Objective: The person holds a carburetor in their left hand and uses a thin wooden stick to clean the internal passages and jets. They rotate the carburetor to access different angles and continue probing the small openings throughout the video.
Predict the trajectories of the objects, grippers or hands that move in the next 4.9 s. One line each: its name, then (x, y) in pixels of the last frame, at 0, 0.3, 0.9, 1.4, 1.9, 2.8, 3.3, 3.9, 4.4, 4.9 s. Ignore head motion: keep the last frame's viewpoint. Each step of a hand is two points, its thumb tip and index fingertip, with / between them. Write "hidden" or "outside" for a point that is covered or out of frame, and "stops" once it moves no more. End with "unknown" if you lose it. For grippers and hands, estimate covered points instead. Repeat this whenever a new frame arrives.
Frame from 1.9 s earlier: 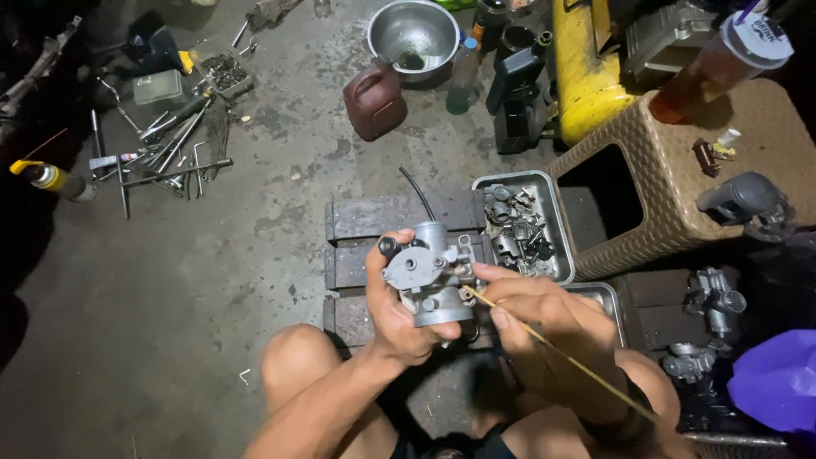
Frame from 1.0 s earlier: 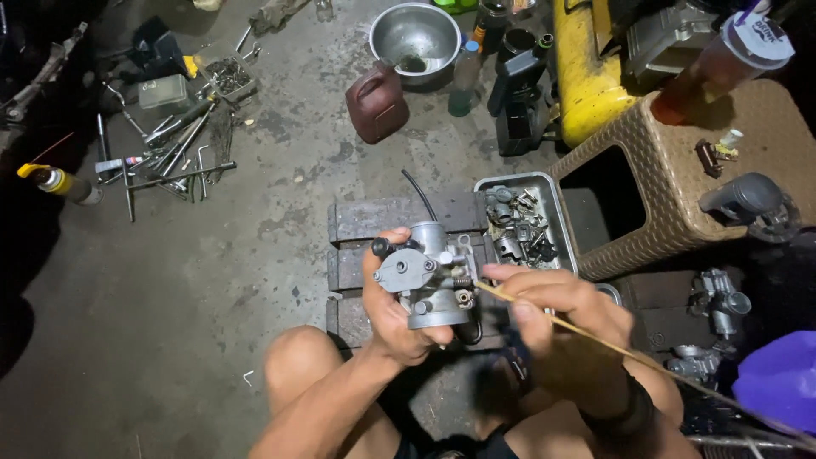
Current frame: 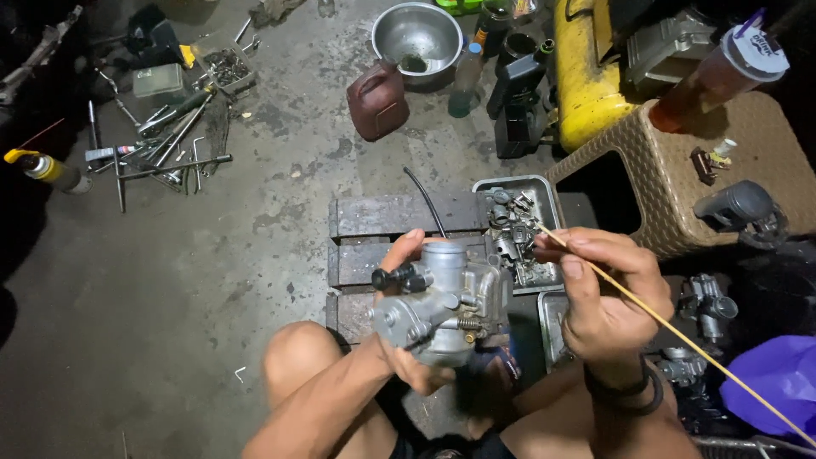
silver metal carburetor: (441, 306) (445, 298) (445, 304) (425, 264) (379, 239) (370, 236) (451, 289) (465, 278) (435, 287) (393, 337)
thin wooden stick: (676, 331) (667, 331) (645, 337) (546, 389) (543, 374) (493, 365) (663, 287) (662, 286) (593, 317) (523, 277)
small white rag: hidden (426, 359) (406, 354) (405, 318) (385, 300) (372, 297) (418, 343) (450, 331) (422, 349) (352, 392)
left hand: (415, 232)/(476, 288) (407, 273)/(446, 212) (388, 311)/(493, 242) (363, 265)/(451, 209) (308, 244)/(382, 195) (303, 243)/(378, 184) (395, 302)/(467, 205) (422, 250)/(489, 224) (401, 280)/(429, 255) (364, 304)/(383, 325)
right hand: (570, 258)/(577, 248) (576, 270)/(583, 260) (563, 320)/(558, 317) (527, 404)/(526, 386) (438, 323)/(448, 322) (434, 333)/(432, 335) (557, 219)/(556, 222) (522, 252)/(526, 252) (483, 303)/(498, 295) (430, 304)/(436, 299)

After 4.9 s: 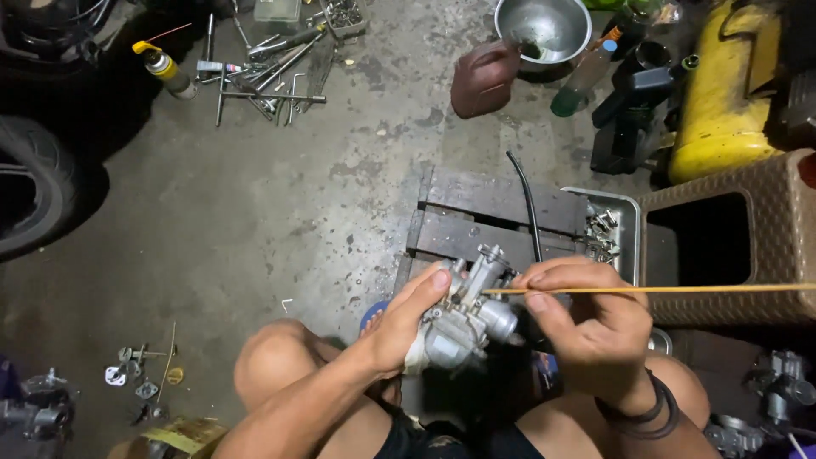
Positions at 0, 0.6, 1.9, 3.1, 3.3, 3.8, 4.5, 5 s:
thin wooden stick: (650, 289) (643, 285) (628, 292) (635, 265) (643, 258) (652, 211) (637, 216) (651, 228)
small white rag: (417, 353) (416, 363) (422, 354) (420, 359) (420, 358) (425, 363) (426, 358) (435, 363)
left hand: (448, 272)/(460, 298) (454, 291)/(469, 284) (437, 272)/(437, 291) (440, 277)/(457, 274) (441, 275)/(451, 286) (452, 293)/(459, 277) (454, 286)/(454, 277) (462, 293)/(460, 277)
right hand: (530, 290)/(538, 286) (511, 298)/(524, 301) (492, 294)/(499, 296) (506, 289)/(511, 288) (507, 281)/(510, 283) (503, 293)/(508, 290) (523, 277)/(521, 272) (503, 293)/(516, 298)

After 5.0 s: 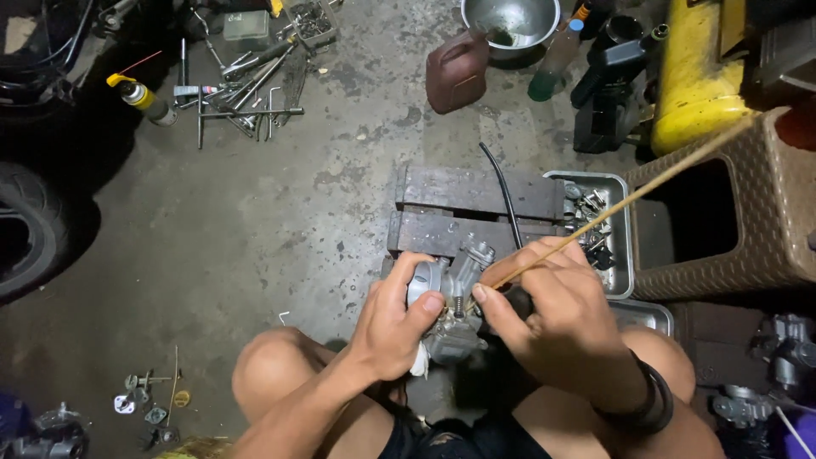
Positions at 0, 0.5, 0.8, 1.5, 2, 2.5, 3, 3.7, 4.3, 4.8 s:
silver metal carburetor: (455, 303) (447, 284) (445, 292) (452, 301) (449, 297) (448, 294) (452, 297) (465, 294) (448, 377) (462, 318)
thin wooden stick: (617, 207) (658, 259) (645, 307) (649, 281) (636, 354) (627, 314) (629, 337) (695, 308) (714, 423) (802, 394)
small white rag: (420, 361) (413, 342) (406, 352) (405, 355) (411, 354) (413, 357) (411, 357) (427, 352) (435, 374) (440, 387)
left hand: (438, 290)/(442, 273) (412, 267)/(431, 258) (401, 271)/(431, 274) (413, 284)/(445, 268) (408, 275)/(436, 278) (407, 286)/(437, 263) (413, 284)/(440, 266) (429, 263)/(452, 278) (409, 371)/(474, 373) (427, 304)/(417, 289)
right hand: (477, 286)/(491, 290) (534, 276)/(545, 273) (513, 291)/(523, 293) (519, 299)/(528, 299) (506, 321)/(506, 339) (499, 311)/(507, 308) (498, 317)/(508, 319) (521, 303)/(528, 312) (593, 381)/(574, 366) (635, 357)/(607, 346)

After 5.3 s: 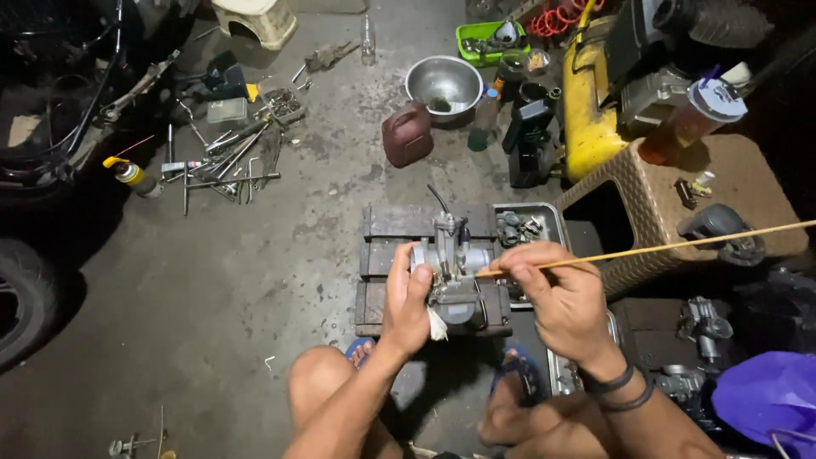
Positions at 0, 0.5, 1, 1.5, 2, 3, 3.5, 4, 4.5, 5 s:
thin wooden stick: (648, 250) (647, 298) (645, 297) (636, 269) (630, 285) (623, 279) (621, 283) (619, 292) (618, 282) (612, 282)
small white rag: (436, 325) (452, 329) (451, 326) (447, 325) (444, 322) (438, 320) (438, 321) (443, 321) stops
left hand: (427, 267)/(434, 252) (445, 274)/(443, 252) (445, 278)/(439, 252) (439, 280)/(436, 255) (433, 268)/(432, 249) (424, 260)/(426, 249) (426, 262)/(424, 250) (432, 267)/(425, 250) stops
right hand: (518, 262)/(508, 268) (517, 277)/(506, 277) (518, 277)/(508, 281) (514, 272)/(498, 282) (511, 276)/(499, 283) (511, 274)/(502, 281) (507, 275)/(498, 283) (500, 279)/(492, 286) (493, 276)/(488, 284) (489, 274)/(483, 281)

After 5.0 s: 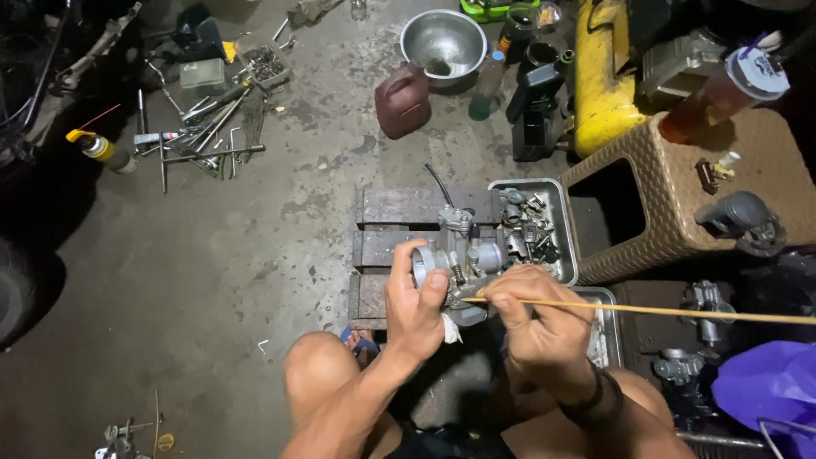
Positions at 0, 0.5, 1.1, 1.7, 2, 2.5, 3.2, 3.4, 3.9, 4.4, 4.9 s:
thin wooden stick: (640, 310) (665, 306) (658, 310) (654, 318) (653, 327) (645, 346) (629, 340) (626, 354) (616, 343) (641, 322) (642, 286)
small white rag: (450, 329) (443, 330) (433, 333) (438, 341) (437, 339) (446, 333) (448, 331) stops
left hand: (439, 272)/(432, 251) (427, 275)/(428, 255) (425, 258)/(443, 266) (429, 277)/(442, 261) (428, 276)/(440, 259) (445, 274)/(436, 255) (455, 279)/(435, 255) (457, 280)/(435, 256) (460, 275)/(443, 254) stops
right hand: (502, 292)/(495, 297) (539, 284)/(525, 288) (527, 302)/(530, 297) (519, 311)/(512, 310) (512, 309)/(508, 312) (509, 309)/(507, 308) (486, 300)/(482, 304) (486, 300)/(483, 305) (486, 298)/(483, 303) (495, 295)/(488, 294) (489, 294)/(486, 294)

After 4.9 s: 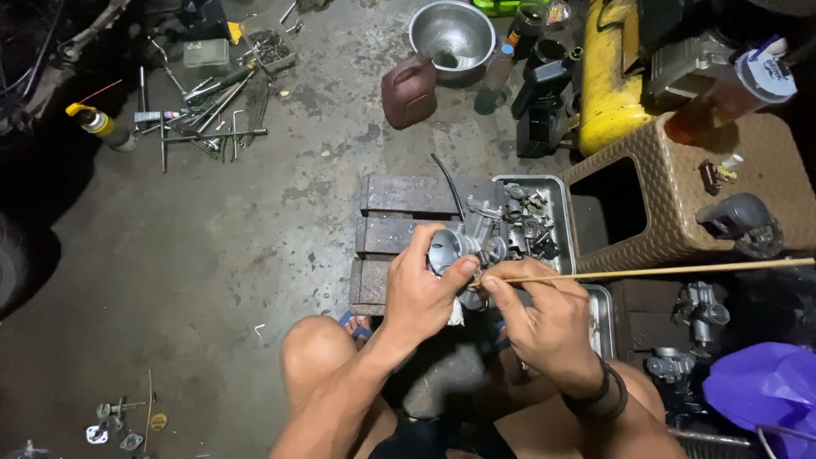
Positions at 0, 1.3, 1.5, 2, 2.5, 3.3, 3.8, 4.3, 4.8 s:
silver metal carburetor: (467, 250) (474, 252) (477, 257) (479, 264) (480, 267) (474, 269) (475, 269) (489, 263) (491, 263)
thin wooden stick: (648, 272) (622, 238) (612, 187) (658, 248) (646, 282) (642, 258) (623, 213) (658, 204) (680, 279)
left hand: (472, 256)/(452, 241) (487, 263)/(460, 240) (490, 269)/(464, 246) (502, 339)/(471, 225) (487, 320)/(464, 252) (483, 319)/(460, 253) (482, 318)/(463, 251) (509, 331)/(481, 234) (524, 336)/(497, 226)
right hand: (495, 277)/(491, 277) (485, 277)/(483, 284) (490, 274)/(502, 294) (517, 272)/(504, 283) (499, 300)/(500, 304) (491, 300)/(493, 303) (493, 295)/(494, 304) (537, 257)/(527, 269) (540, 279)/(543, 275)

